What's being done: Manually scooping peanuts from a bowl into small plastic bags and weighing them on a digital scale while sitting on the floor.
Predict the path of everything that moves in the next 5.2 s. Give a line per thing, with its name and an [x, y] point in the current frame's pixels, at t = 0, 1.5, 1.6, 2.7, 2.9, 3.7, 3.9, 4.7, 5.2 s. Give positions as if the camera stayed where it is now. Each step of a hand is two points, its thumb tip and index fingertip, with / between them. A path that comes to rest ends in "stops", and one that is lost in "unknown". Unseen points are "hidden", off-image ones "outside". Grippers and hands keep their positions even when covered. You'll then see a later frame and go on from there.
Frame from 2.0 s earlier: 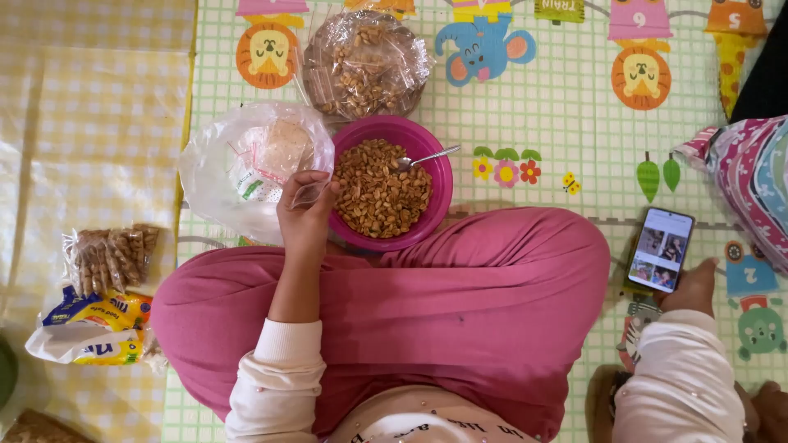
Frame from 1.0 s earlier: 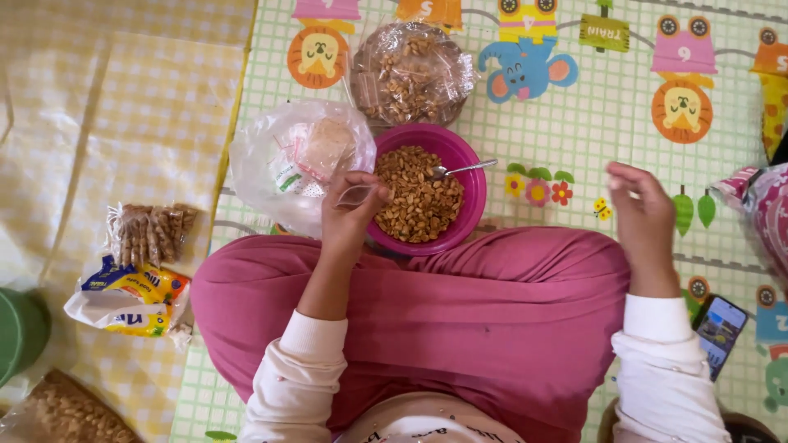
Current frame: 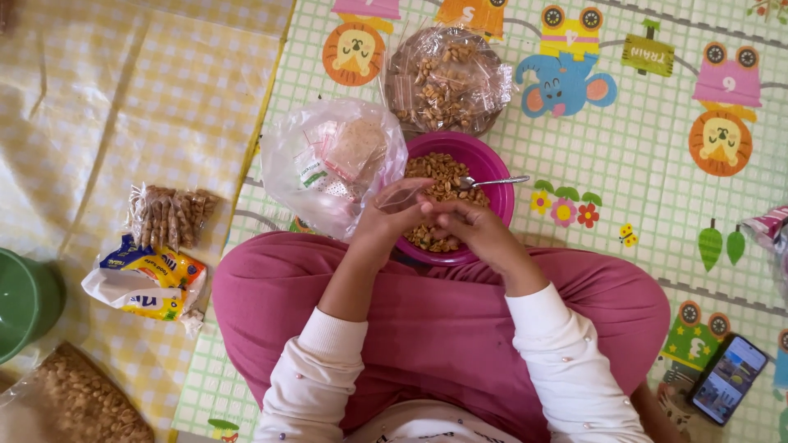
metal spoon: [491, 182] [486, 174] [485, 173] [506, 165] [498, 177] [481, 189] [480, 191] [488, 189] [488, 189]
small clear zip bag: [404, 201] [383, 197] [387, 197] [416, 208] [418, 208] [410, 206] [419, 200] [441, 228] [446, 228]
left hand: [435, 206]/[429, 180] [420, 197]/[407, 185] [426, 200]/[415, 187] [420, 197]/[425, 180] [417, 186]/[428, 191] [437, 205]/[437, 197] [428, 199]/[433, 192] [444, 232]/[449, 221] [448, 238]/[450, 231]
right hand: [441, 219]/[432, 211] [523, 166]/[512, 165] [526, 164]/[514, 163] [556, 159]/[544, 159] [536, 166]/[528, 168] [511, 195]/[506, 189] [509, 195]/[516, 185] [435, 220]/[431, 203] [462, 212]/[455, 199]

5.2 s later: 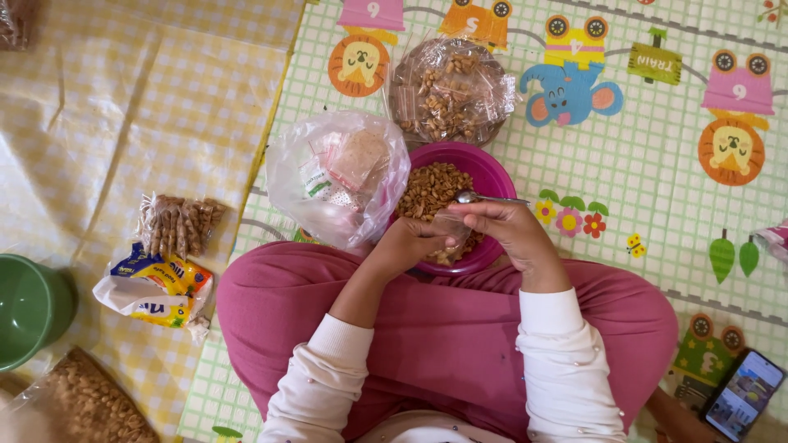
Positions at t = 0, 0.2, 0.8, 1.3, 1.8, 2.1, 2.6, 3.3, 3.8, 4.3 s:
right hand: [464, 220]/[458, 207] [465, 218]/[463, 208] [462, 214]/[461, 208] [457, 212]/[455, 205] [453, 222]/[442, 210] [452, 217]/[446, 208] [446, 221]/[442, 213] [441, 221]/[437, 212] [443, 218]/[442, 212] [443, 215]/[443, 204]

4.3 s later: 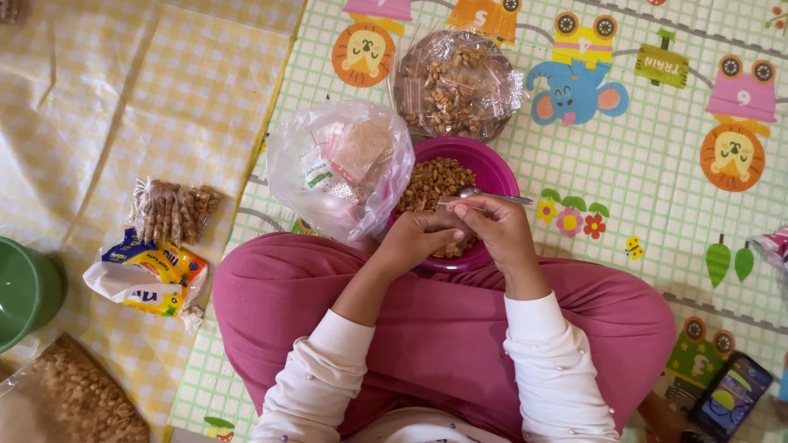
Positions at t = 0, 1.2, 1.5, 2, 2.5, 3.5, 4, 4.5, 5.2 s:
small clear zip bag: [452, 226] [449, 215] [447, 209] [456, 95] [438, 96] hidden hidden hidden hidden
left hand: [458, 239]/[463, 226] [435, 197]/[433, 196] [421, 192]/[418, 176] [414, 192]/[412, 170] [415, 191]/[414, 171] [375, 146]/[357, 123] [381, 146]/[368, 127] [377, 144]/[367, 126] [366, 135]/[364, 132]
right hand: [450, 212]/[451, 200] [466, 195]/[466, 196] [472, 199]/[471, 196] [472, 99]/[480, 92] [466, 108]/[474, 97] [470, 238]/[467, 223] [466, 238]/[464, 224] stops

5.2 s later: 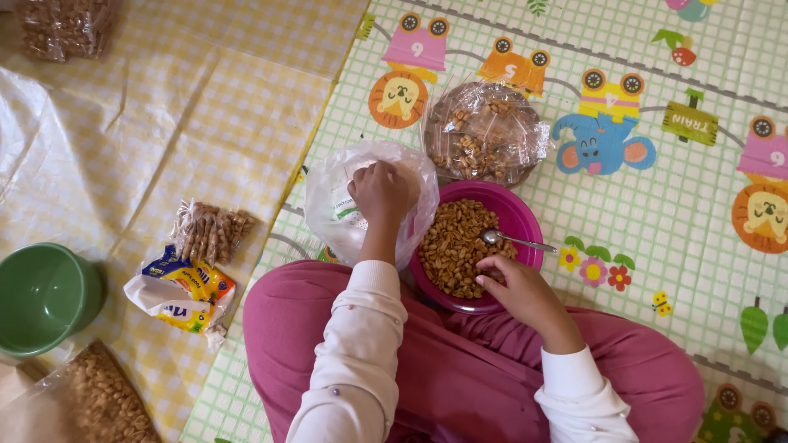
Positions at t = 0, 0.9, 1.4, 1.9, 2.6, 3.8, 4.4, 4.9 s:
small clear zip bag: hidden [451, 236] [467, 245] [478, 233] [482, 243] [493, 259] [497, 263] [498, 252]
left hand: [395, 176]/[393, 173] [398, 227]/[407, 219] [423, 238]/[424, 237] [482, 263]/[480, 246] [477, 259]/[479, 255] [497, 278]/[493, 236] [507, 273]/[498, 247] [466, 248]/[465, 238]
right hand: [481, 283]/[479, 269] [484, 264]/[473, 252] [495, 259]/[489, 252] [492, 256]/[496, 254] [482, 266]/[484, 263] [497, 259]/[496, 254] [500, 269]/[496, 264] [521, 259]/[526, 247]

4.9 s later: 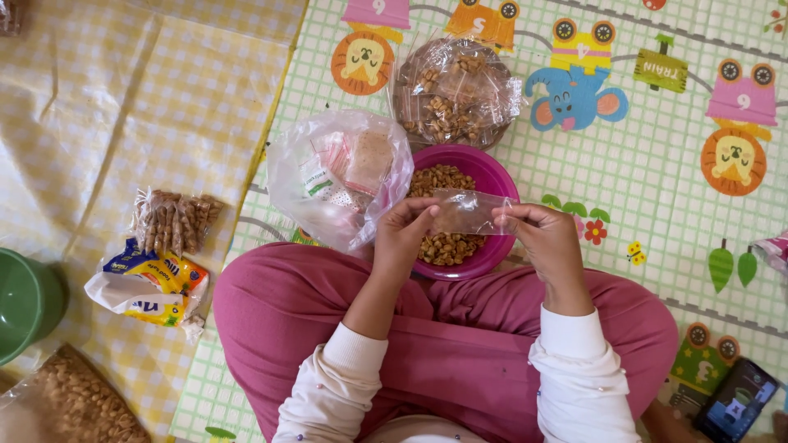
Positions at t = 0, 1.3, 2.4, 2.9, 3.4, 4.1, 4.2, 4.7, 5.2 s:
metal spoon: [496, 203] [496, 203] [484, 197] [462, 194] [438, 192] [436, 200] [436, 201] [435, 205] [432, 207]
small clear zip bag: [470, 213] [475, 221] [370, 157] [379, 162] stops
left hand: [438, 211]/[436, 201] [472, 223]/[473, 210] [388, 156]/[383, 141] [395, 166]/[390, 147] [393, 164]/[388, 146] [397, 169]/[390, 149] stops
right hand: [494, 218]/[499, 205] [465, 228]/[469, 217] [500, 202]/[499, 192] [502, 171]/[488, 178] [454, 184]/[448, 186] [458, 188]/[448, 195] stops

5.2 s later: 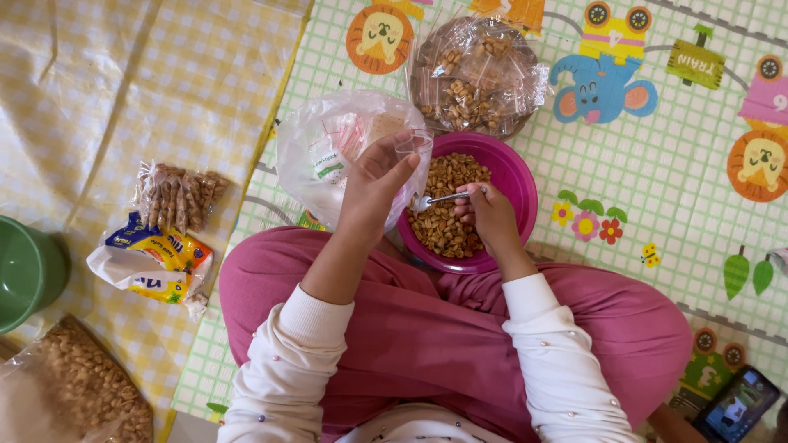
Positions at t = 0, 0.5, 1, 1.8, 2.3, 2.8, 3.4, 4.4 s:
metal spoon: [446, 198] [478, 187] [539, 181] [550, 172] [457, 192] [443, 195] [451, 196] [446, 201]
small clear zip bag: [396, 151] [408, 156] [456, 193] [442, 178] [418, 154] [420, 159] stops
left hand: [421, 160]/[410, 135] [427, 164]/[419, 137] [465, 206]/[466, 174] [452, 181]/[449, 154] [428, 160]/[422, 132] [431, 162]/[424, 134] [433, 166]/[421, 134] [434, 168]/[426, 135]
right hand: [473, 186]/[459, 189] [517, 178]/[499, 179] [592, 182]/[571, 177] [604, 180]/[582, 176] [478, 190]/[467, 190] [465, 194]/[453, 193] [487, 189]/[470, 190] [479, 194]/[463, 193]

